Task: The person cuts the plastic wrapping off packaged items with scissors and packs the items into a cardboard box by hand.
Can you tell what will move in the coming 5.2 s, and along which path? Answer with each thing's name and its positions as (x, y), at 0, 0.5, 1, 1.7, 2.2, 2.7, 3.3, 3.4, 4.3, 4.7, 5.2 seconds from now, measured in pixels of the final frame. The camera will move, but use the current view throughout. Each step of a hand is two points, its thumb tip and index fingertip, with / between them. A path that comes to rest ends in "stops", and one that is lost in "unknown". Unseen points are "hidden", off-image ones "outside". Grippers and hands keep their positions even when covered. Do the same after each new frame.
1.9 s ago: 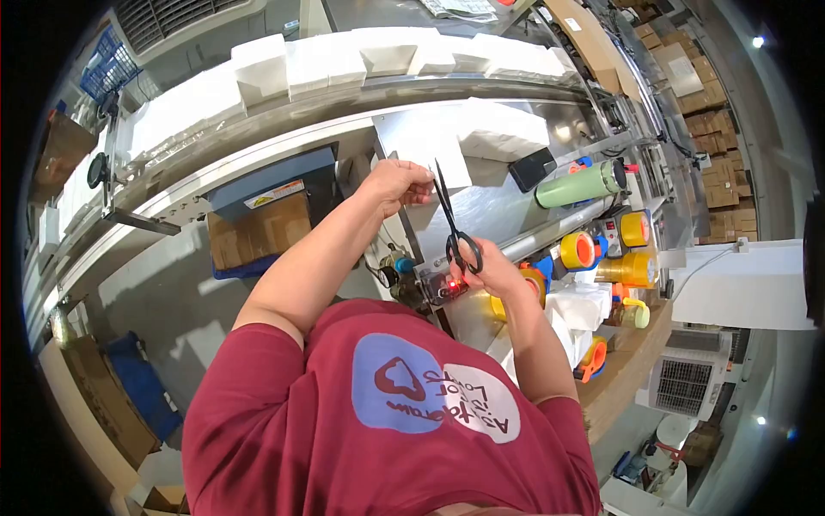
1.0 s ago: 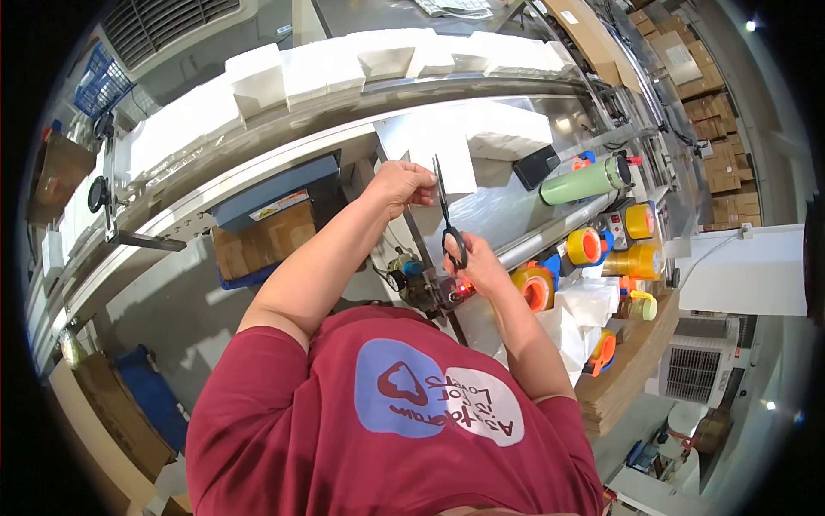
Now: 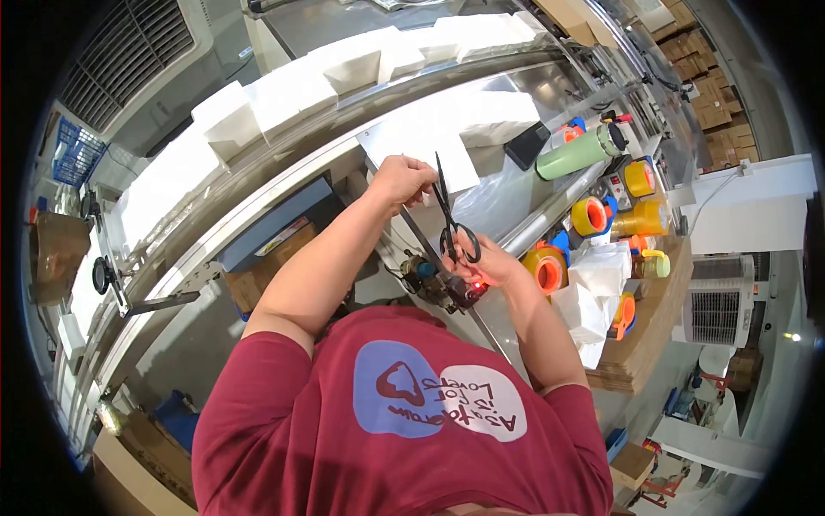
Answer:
black scissors: (450, 218) (453, 217) (450, 213) (442, 209) (441, 210) (442, 210) (437, 201) (436, 200) (446, 214) (441, 203) (441, 196)
right hand: (460, 230)/(449, 253) (464, 231)/(452, 252) (453, 227)/(447, 241) (441, 223)/(445, 239) (439, 226)/(445, 240) (435, 225)/(446, 241) (435, 215)/(438, 232) (433, 214)/(437, 231) (451, 258)/(456, 243) (443, 219)/(444, 232) (451, 208)/(444, 231)

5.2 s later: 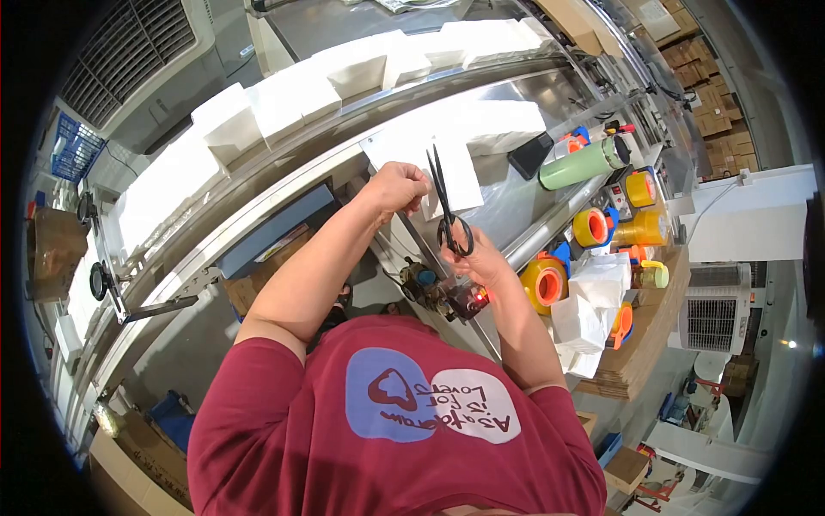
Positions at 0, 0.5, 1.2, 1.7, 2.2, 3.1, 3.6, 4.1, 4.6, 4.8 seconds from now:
black scissors: (446, 209) (450, 214) (463, 232) (459, 226) (452, 220) (447, 211) (447, 200) (450, 206) (487, 245) (495, 243)
left hand: (432, 187)/(425, 189) (414, 192)/(408, 197) (444, 170)/(433, 176) (441, 174)/(436, 179) (440, 171)/(436, 174) (437, 171)/(432, 172) (437, 167)/(434, 168) (444, 148)/(437, 159) (432, 172)/(431, 156) (438, 176)/(452, 137)
right hand: (457, 221)/(448, 243) (457, 232)/(452, 246) (473, 252)/(468, 262) (470, 242)/(461, 261) (457, 237)/(453, 247) (445, 225)/(444, 241) (448, 209)/(442, 232) (449, 220)/(449, 238) (469, 269)/(480, 271) (474, 271)/(488, 265)

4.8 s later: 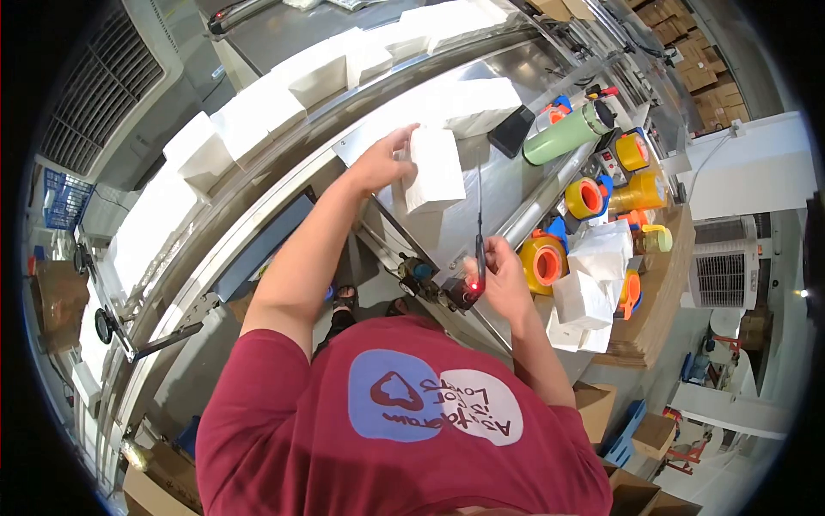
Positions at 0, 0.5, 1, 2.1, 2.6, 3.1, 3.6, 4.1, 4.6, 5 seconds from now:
black scissors: (480, 230) (458, 190) (507, 189) (514, 227) (517, 227) (522, 230) (522, 231) (517, 234) (516, 230) (516, 224)
plastic-wrapped white tissue pack: (432, 170) (440, 190) (417, 207) (459, 232) (462, 234) (461, 238) (459, 238) (464, 248) stops
left hand: (413, 169)/(422, 126) (427, 198)/(420, 161) (397, 197)/(380, 169) (439, 230)/(410, 173) (442, 240)/(409, 175) (442, 245)/(410, 178) (438, 247)/(408, 180) (444, 257)/(416, 189) (433, 255)/(410, 188) (435, 259)/(410, 188)
right hand: (461, 262)/(477, 253) (441, 215)/(481, 190) (475, 213)/(485, 204) (504, 275)/(547, 243) (506, 276)/(553, 247) (510, 277)/(556, 253) (510, 275)/(557, 250) (510, 284)/(557, 242) (537, 269)/(563, 242) (537, 266)/(565, 242)

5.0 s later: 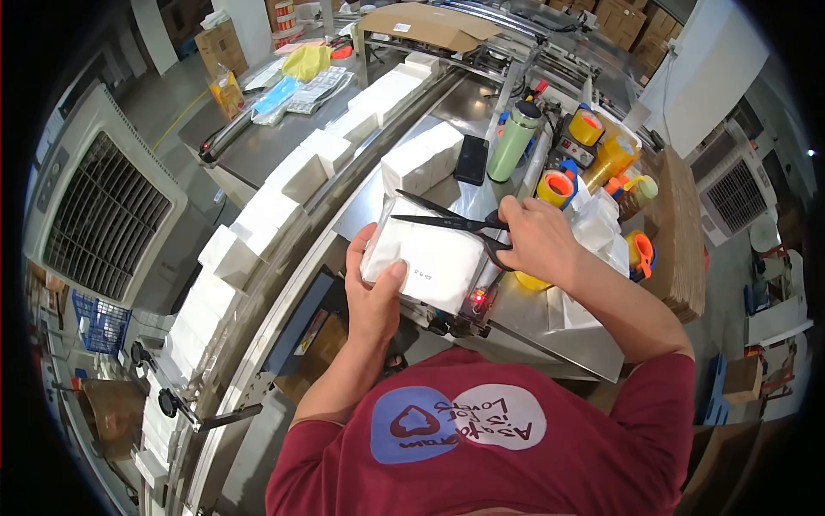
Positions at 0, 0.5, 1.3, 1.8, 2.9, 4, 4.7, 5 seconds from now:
black scissors: (468, 224) (463, 223) (460, 228) (457, 224) (454, 174) (456, 212) (441, 228) (476, 247)
plastic-wrapped white tissue pack: (423, 255) (421, 255) (423, 263) (428, 266) (431, 282) (396, 252) (410, 230) (413, 229)
left hand: (401, 263)/(377, 227) (397, 264)/(375, 229) (399, 269)/(381, 235) (401, 272)/(386, 237) (410, 272)/(403, 252) (367, 258)/(362, 225) (402, 222)/(398, 237) (397, 229)/(399, 236)
right hand: (501, 250)/(512, 220) (496, 247)/(511, 220) (495, 248)/(502, 216) (491, 245)/(501, 210) (460, 206)/(466, 195) (430, 252)/(431, 227) (428, 255)/(447, 223) (466, 279)/(479, 269)

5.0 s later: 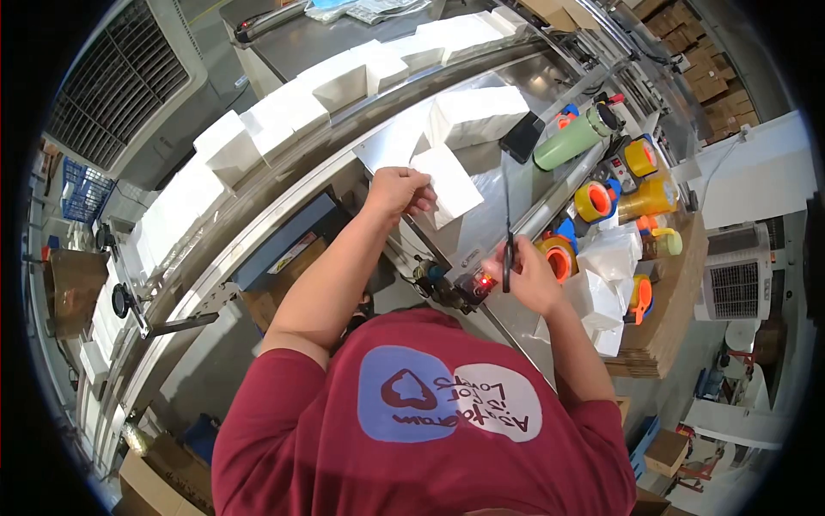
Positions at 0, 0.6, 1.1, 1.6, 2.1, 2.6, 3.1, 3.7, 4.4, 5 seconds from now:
black scissors: (509, 232) (470, 243) (459, 228) (449, 215) (446, 213) (445, 218) (444, 222) (443, 226) (438, 220) (466, 220)
plastic-wrapped white tissue pack: (446, 184) (443, 184) (445, 183) (440, 182) (438, 183) (435, 187) (430, 189) (426, 193) stops
left hand: (429, 177)/(429, 186) (419, 177)/(420, 182) (420, 179)/(420, 185) (417, 179)/(417, 186) (414, 180)/(416, 187) (399, 182)/(403, 187) (395, 185)/(400, 188) (390, 191)/(390, 197) (388, 198)/(391, 201) (353, 228)/(352, 235)
right hand: (487, 263)/(501, 255) (482, 251)/(476, 282) (466, 236)/(467, 265) (455, 228)/(459, 250) (449, 227)/(458, 245) (449, 232)/(461, 253) (450, 234)/(461, 255) (449, 242)/(462, 261) (443, 236)/(461, 254) (476, 240)/(479, 257)

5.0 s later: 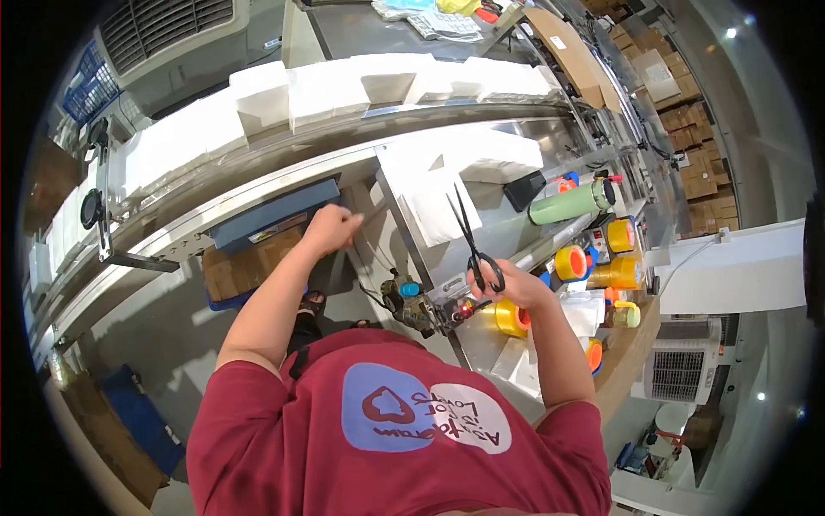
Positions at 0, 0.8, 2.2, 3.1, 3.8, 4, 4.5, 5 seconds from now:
black scissors: (472, 246) (473, 218) (484, 232) (501, 234) (538, 239) (515, 246) (516, 239) (442, 257)
plastic-wrapped white tissue pack: (440, 206) (452, 206) (452, 213) (453, 220) (447, 202) (454, 188) (457, 204) (393, 157)
left hand: (353, 222)/(349, 229) (441, 197)/(433, 175) (431, 185)/(439, 173) (422, 172)/(421, 160) (437, 204)/(424, 151) (446, 201)/(427, 146) (438, 188)/(450, 191) (356, 123)/(406, 137)
right hand: (478, 266)/(472, 284) (442, 231)/(478, 212) (455, 232)/(483, 216) (467, 232)/(493, 219) (499, 241)/(521, 237) (467, 260)/(485, 249) (470, 236)/(487, 228) (439, 287)/(479, 258)

